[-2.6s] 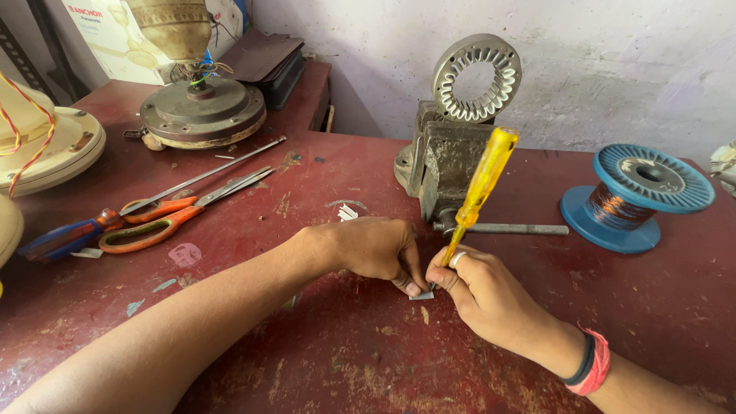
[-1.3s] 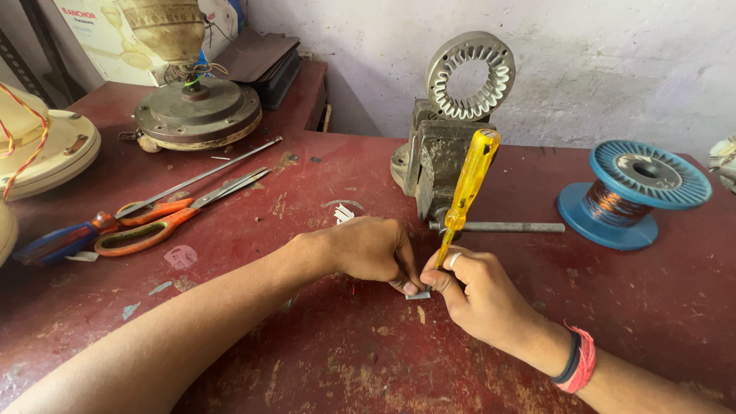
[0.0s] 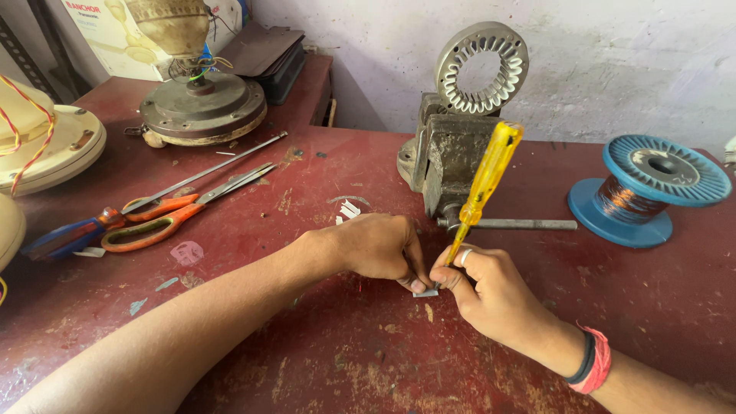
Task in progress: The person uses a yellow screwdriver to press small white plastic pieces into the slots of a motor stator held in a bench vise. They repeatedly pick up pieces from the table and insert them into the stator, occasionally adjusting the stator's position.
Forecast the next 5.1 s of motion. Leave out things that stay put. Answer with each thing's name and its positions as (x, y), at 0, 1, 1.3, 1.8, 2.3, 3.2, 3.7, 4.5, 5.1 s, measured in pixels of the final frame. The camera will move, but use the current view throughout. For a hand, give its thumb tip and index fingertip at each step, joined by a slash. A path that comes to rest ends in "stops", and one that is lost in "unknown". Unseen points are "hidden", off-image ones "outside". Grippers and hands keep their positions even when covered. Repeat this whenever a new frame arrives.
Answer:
yellow screwdriver: (478, 195) (477, 209) (488, 195) (524, 183) (525, 183) (499, 190) (493, 191) (499, 191) (510, 185)
small white plastic piece: (425, 293) (426, 293) (427, 292) (425, 286) (423, 280) (435, 285) (435, 283) (436, 280) hidden
left hand: (416, 291)/(427, 282) (418, 292)/(426, 282) (419, 291)/(428, 281) (416, 293)/(410, 296) (380, 347)/(394, 314) (388, 313)/(390, 302) (398, 321)/(411, 292) (402, 315)/(398, 309) (402, 322)/(400, 308)
right hand: (438, 271)/(439, 274) (437, 275)/(441, 280) (444, 268)/(443, 274) (455, 256)/(452, 259) (453, 257)/(449, 261) (450, 268)/(444, 269) (443, 270)/(449, 276) (454, 270)/(446, 269) (457, 264)/(451, 264)

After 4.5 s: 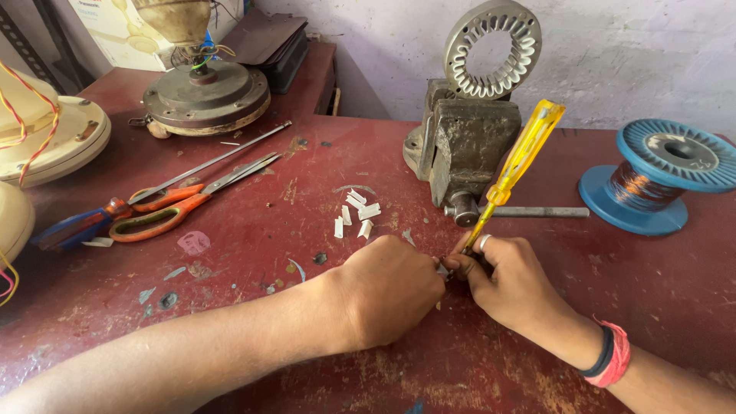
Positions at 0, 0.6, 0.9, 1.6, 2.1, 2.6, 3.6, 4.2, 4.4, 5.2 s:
yellow screwdriver: (507, 179) (518, 173) (502, 174) (500, 177) (533, 166) (543, 174) (529, 187) (522, 204) (518, 201) (517, 208)
small white plastic piece: (443, 269) hidden hidden hidden hidden hidden (427, 268) stops
left hand: (409, 304)/(405, 299) (408, 312)/(407, 298) (416, 302)/(419, 289) (417, 301)/(415, 294) (414, 306)/(414, 294) (407, 322)/(404, 300) (418, 272)/(443, 241) (420, 275)/(430, 256) stops
right hand: (461, 259)/(453, 259) (464, 254)/(457, 253) (460, 258)/(453, 259) (459, 259)/(455, 261) (462, 245)/(459, 246) (459, 243)/(454, 244) (450, 251)/(447, 252) (447, 255)/(447, 255) (449, 255)/(449, 255) (449, 258)/(452, 261)

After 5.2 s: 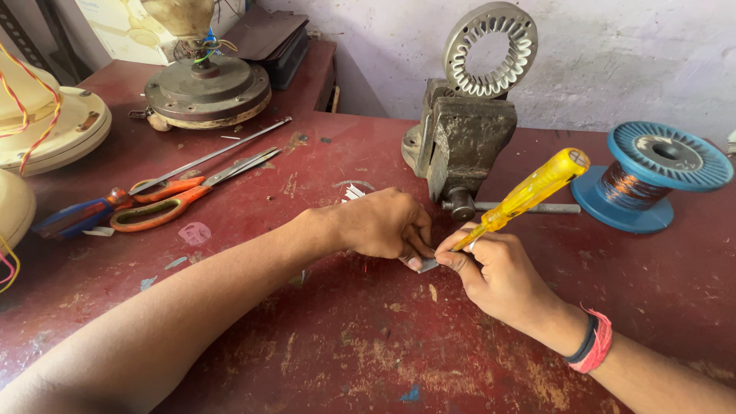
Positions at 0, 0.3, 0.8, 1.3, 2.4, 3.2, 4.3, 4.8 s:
yellow screwdriver: (512, 206) (508, 208) (508, 213) (509, 204) (559, 181) (549, 178) (494, 176) (492, 174)
left hand: (417, 270)/(422, 252) (417, 269)/(421, 251) (417, 271)/(421, 250) (419, 272)/(422, 250) (416, 257)/(441, 256) (435, 268)/(398, 258) (423, 276)/(393, 245) (422, 274)/(395, 244)
right hand: (444, 254)/(448, 257) (442, 252)/(445, 256) (446, 257)/(444, 259) (447, 254)/(447, 255) (462, 235)/(460, 238) (455, 242)/(451, 245) (438, 252)/(436, 253) (436, 249)/(433, 248)

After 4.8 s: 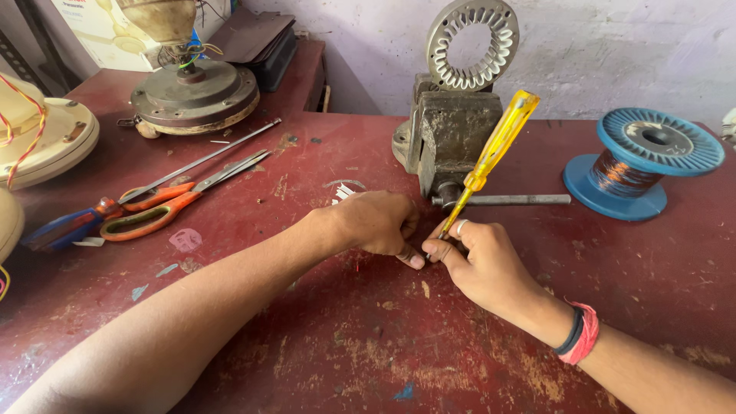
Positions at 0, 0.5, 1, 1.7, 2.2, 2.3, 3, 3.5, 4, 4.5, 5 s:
yellow screwdriver: (484, 167) (480, 162) (611, 210) (568, 299) (561, 288) (565, 270) (656, 123) (539, 134) (528, 137) (510, 135) (615, 85)
small white plastic piece: hidden hidden hidden hidden outside outside outside (494, 36) (496, 35) hidden hidden
left hand: (419, 271)/(391, 241) (419, 270)/(391, 241) (422, 258)/(408, 235) (479, 194)/(461, 182) outside outside outside (471, 59)/outside (456, 78)/(489, 27) (449, 71)/(470, 35) (448, 71)/(463, 30)
right hand: (431, 245)/(429, 244) (432, 241)/(434, 240) (473, 209)/(465, 209) (508, 181)/(491, 174) (512, 176)/(507, 168) (518, 156)/(517, 147) outside (505, 47)/(504, 35) (504, 51)/(507, 39) (494, 56)/(495, 30) (510, 39)/(512, 5)

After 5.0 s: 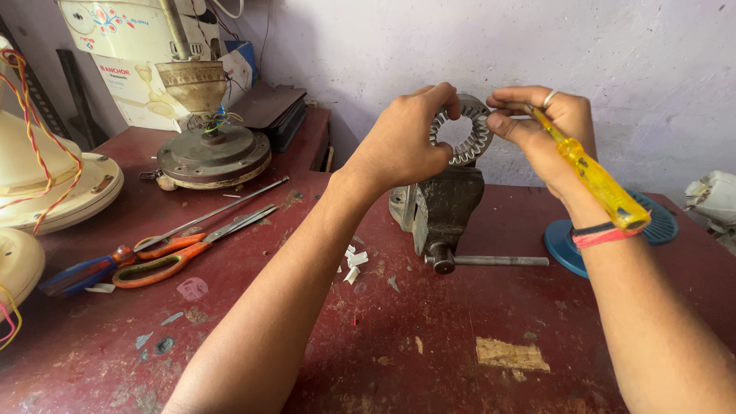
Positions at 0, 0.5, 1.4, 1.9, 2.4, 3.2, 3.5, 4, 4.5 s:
yellow screwdriver: (581, 163) (552, 172) (503, 291) (416, 350) (417, 395) (469, 269) (570, 345) (587, 340) (575, 344)
small white plastic piece: (329, 274) (329, 274) (329, 274) (333, 275) (354, 285) (386, 301) (386, 301) (370, 306) (383, 302)
left hand: (438, 146)/(450, 114) (440, 146)/(448, 115) (360, 71)/(362, 59) (353, 54)/(360, 52) (371, 62)/(376, 62) (406, 223)/(406, 231) (418, 300)/(386, 274) (385, 316)/(387, 305) (369, 307)/(390, 297)
right hand: (490, 122)/(491, 95) (481, 121)/(484, 99) (475, 180)/(470, 199) (349, 288)/(341, 274) (375, 329)/(368, 320) (477, 251)/(458, 255) (473, 255)/(441, 254) (469, 271)/(431, 280) (458, 275)/(427, 283)

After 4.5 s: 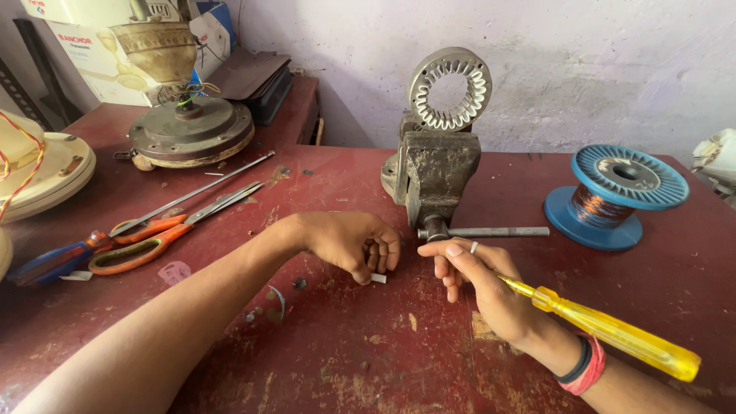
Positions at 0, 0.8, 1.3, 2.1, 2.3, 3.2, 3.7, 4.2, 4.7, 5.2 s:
yellow screwdriver: (575, 313) (581, 314) (567, 315) (574, 290) (562, 314) (517, 215) (523, 232) (512, 236) stops
small white plastic piece: (378, 277) (404, 288) (403, 285) (400, 286) (401, 287) (407, 289) (405, 285) stops
left hand: (365, 283)/(387, 272) (406, 286)/(414, 277) (404, 279)/(406, 271) (398, 285)/(404, 273) (399, 285)/(409, 275) (405, 289)/(410, 276) (387, 289)/(400, 286) (397, 298)/(393, 287) (401, 300)/(408, 284) (405, 295)/(382, 265)
right hand: (455, 248)/(423, 256) (458, 244)/(428, 251) (446, 253)/(425, 256) (440, 265)/(433, 265) (432, 275)/(427, 269) (430, 278)/(425, 284) (430, 286)/(428, 282) (423, 288)/(424, 285) (421, 291)/(421, 286) (419, 292)/(418, 286)

